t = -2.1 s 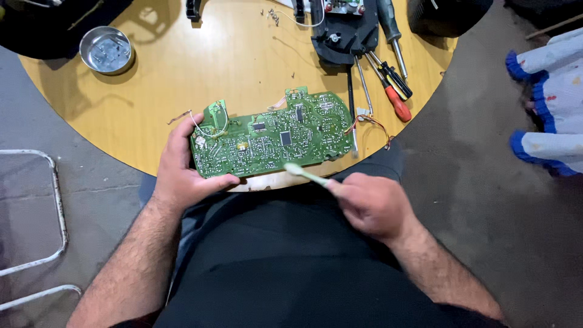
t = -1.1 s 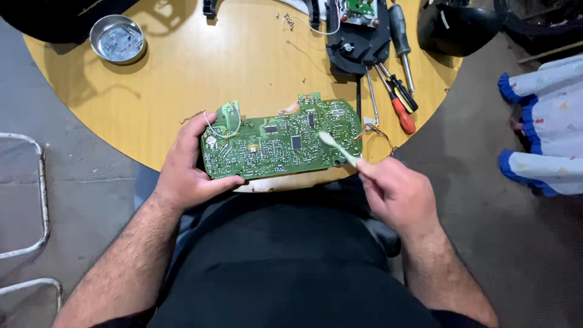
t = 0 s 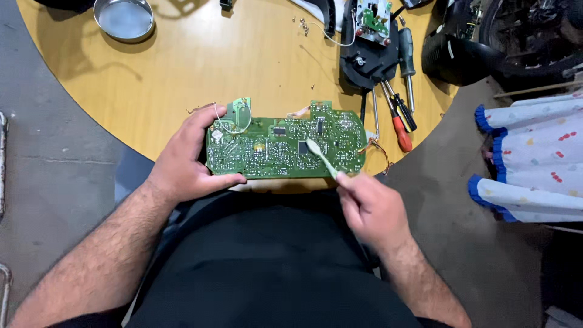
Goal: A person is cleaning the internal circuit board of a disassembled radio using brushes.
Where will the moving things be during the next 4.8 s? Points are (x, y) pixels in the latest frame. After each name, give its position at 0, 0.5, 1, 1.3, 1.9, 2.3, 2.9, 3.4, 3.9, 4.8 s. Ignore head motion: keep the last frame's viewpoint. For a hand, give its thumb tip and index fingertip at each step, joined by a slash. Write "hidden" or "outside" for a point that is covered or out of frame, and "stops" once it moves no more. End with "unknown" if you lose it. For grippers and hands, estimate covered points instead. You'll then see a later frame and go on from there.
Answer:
pale green toothbrush: (328, 164) (342, 165) (299, 188) (310, 182) (277, 188) (334, 184) (283, 183) (265, 181) (272, 167) (266, 169)
right hand: (342, 195)/(337, 184) (354, 194)/(351, 178) (318, 209)/(309, 197) (330, 207)/(322, 198) (299, 203)/(295, 202) (348, 201)/(342, 200) (303, 200)/(302, 198) (291, 200)/(283, 196) (296, 188)/(293, 185) (289, 192)/(289, 191)

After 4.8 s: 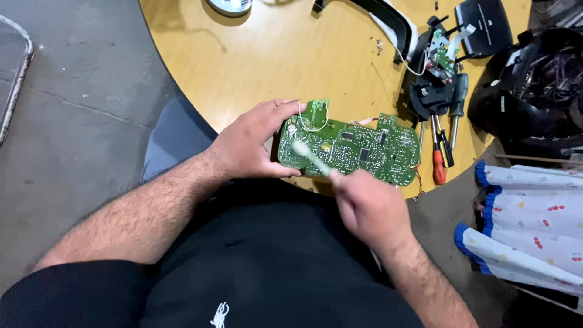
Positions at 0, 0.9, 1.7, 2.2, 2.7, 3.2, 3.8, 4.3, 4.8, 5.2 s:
pale green toothbrush: (321, 165) (317, 156) (316, 155) (330, 160) (316, 168) (305, 179) (326, 163) (311, 182) (324, 175) (323, 175)
right hand: (338, 191)/(336, 191) (336, 185)/(335, 185) (333, 179)/(334, 180) (345, 185)/(344, 189) (333, 193)/(338, 195) (325, 201)/(325, 202) (342, 192)/(341, 193) (331, 207)/(329, 207) (340, 202)/(338, 200) (338, 205)/(340, 205)

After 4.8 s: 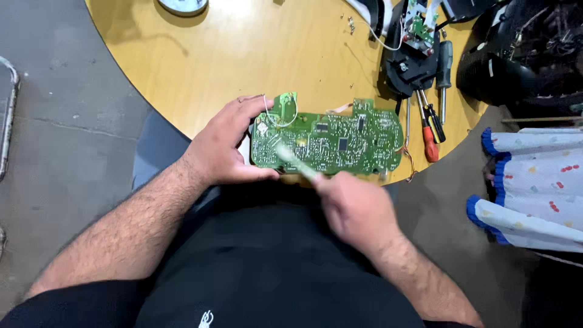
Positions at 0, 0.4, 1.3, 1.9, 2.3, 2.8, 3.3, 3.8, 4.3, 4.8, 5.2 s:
pale green toothbrush: (306, 169) (304, 170) (352, 170) (342, 175) (324, 182) (349, 165) (329, 177) (329, 167) (329, 184) (330, 155) (328, 172)
right hand: (326, 195)/(324, 193) (323, 199)/(325, 198) (365, 197)/(363, 198) (358, 206)/(354, 199) (341, 207)/(340, 205) (361, 192)/(358, 188) (347, 201)/(345, 199) (344, 196)/(342, 192) (345, 211)/(339, 202) (340, 182)/(340, 180) (339, 199)/(341, 195)

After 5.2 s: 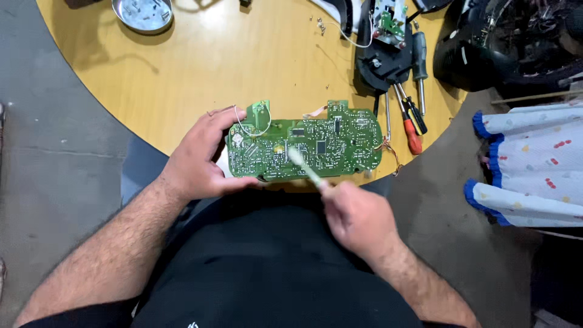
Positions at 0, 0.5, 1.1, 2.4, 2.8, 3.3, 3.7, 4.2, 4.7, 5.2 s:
pale green toothbrush: (313, 176) (332, 160) (322, 171) (352, 171) (357, 165) (366, 164) (352, 180) (382, 169) (384, 168) (375, 179)
right hand: (327, 202)/(328, 198) (343, 190)/(344, 189) (341, 202)/(342, 199) (365, 197)/(364, 196) (366, 197)/(365, 194) (376, 193)/(376, 192) (364, 210)/(363, 207) (388, 202)/(387, 196) (390, 198)/(389, 196) (384, 207)/(383, 204)

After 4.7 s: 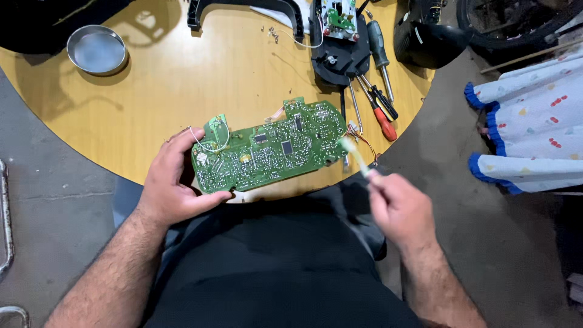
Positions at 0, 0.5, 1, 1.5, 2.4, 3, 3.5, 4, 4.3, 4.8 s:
pale green toothbrush: (360, 161) (353, 174) (363, 161) (338, 154) (340, 154) (331, 161) (346, 141) (351, 128) (344, 132) (334, 127)
right hand: (371, 190)/(370, 188) (367, 200)/(365, 197) (374, 190)/(373, 184) (353, 180)/(352, 178) (357, 176)/(354, 177) (346, 182)/(343, 183) (360, 169)/(357, 169) (367, 159)/(363, 157) (357, 161)/(356, 158) (347, 153)/(343, 145)

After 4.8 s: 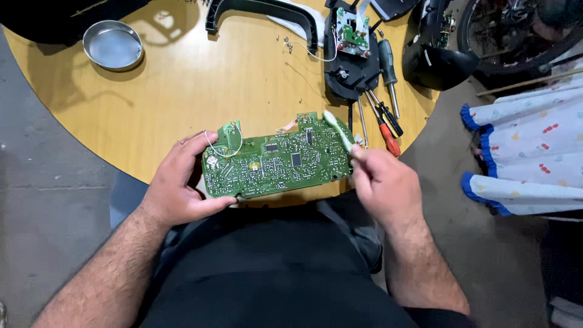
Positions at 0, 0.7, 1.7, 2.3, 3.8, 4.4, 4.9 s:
pale green toothbrush: (344, 138) (321, 147) (361, 159) (327, 156) (329, 169) (329, 164) (342, 184)
right hand: (355, 165)/(352, 157) (335, 173)/(333, 167) (371, 184)/(368, 168) (342, 181)/(337, 175) (344, 196)/(340, 194) (342, 190)/(340, 187) (361, 206)/(354, 196)

